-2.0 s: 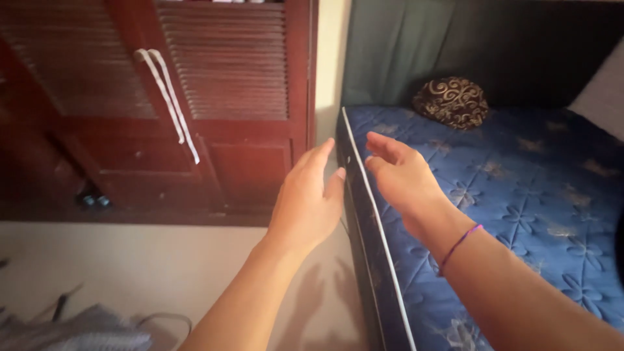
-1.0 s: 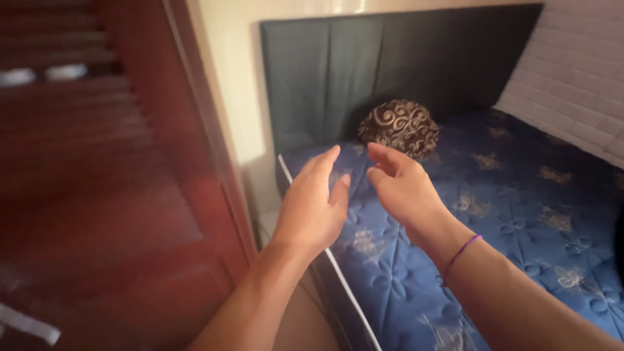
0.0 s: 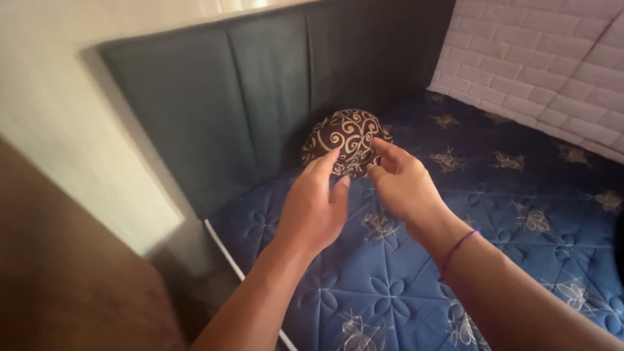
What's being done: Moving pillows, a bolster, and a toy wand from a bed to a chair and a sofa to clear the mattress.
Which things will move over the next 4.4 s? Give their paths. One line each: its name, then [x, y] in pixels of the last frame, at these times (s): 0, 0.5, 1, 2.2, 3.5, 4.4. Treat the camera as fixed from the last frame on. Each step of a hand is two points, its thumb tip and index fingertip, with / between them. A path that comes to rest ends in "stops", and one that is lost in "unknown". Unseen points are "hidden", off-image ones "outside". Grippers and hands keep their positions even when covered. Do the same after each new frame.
brown swirl-patterned pillow: [346, 143] [346, 143] [346, 143] [349, 132] [388, 151] [532, 265]
left hand: [345, 178]/[336, 149] [335, 126]/[332, 110] [336, 123]/[332, 108] [330, 144]/[324, 143] [405, 121]/[405, 119] [609, 249]/[619, 244]
right hand: [371, 168]/[374, 143] [352, 121]/[357, 105] [349, 112]/[355, 101] [353, 124]/[355, 117] [393, 150]/[432, 122] [546, 262]/outside

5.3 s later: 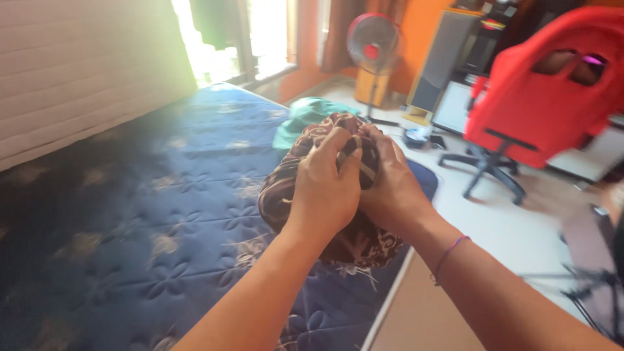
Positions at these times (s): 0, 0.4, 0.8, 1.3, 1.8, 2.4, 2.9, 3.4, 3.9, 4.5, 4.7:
brown swirl-patterned pillow: [331, 190] [421, 190] [517, 178] [569, 157] [611, 137] outside outside outside outside outside outside
left hand: [356, 149]/[353, 135] [491, 147]/[486, 135] [617, 127]/[606, 126] outside outside outside outside outside outside outside outside
right hand: [337, 183]/[367, 126] [451, 180]/[492, 127] [564, 159]/[614, 112] [619, 124]/outside outside outside outside outside outside outside outside

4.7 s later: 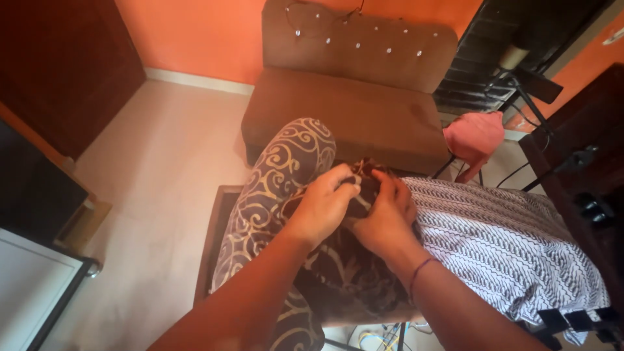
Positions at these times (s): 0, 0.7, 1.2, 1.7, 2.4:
brown swirl-patterned pillow: [351, 239] [330, 270] [331, 265] stops
left hand: [353, 187]/[356, 182] [335, 245]/[331, 231] [346, 245]/[339, 224] [381, 301]/[365, 270] outside
right hand: [340, 219]/[378, 171] [340, 251]/[354, 221] [353, 267]/[361, 232] [411, 349]/[414, 299] outside

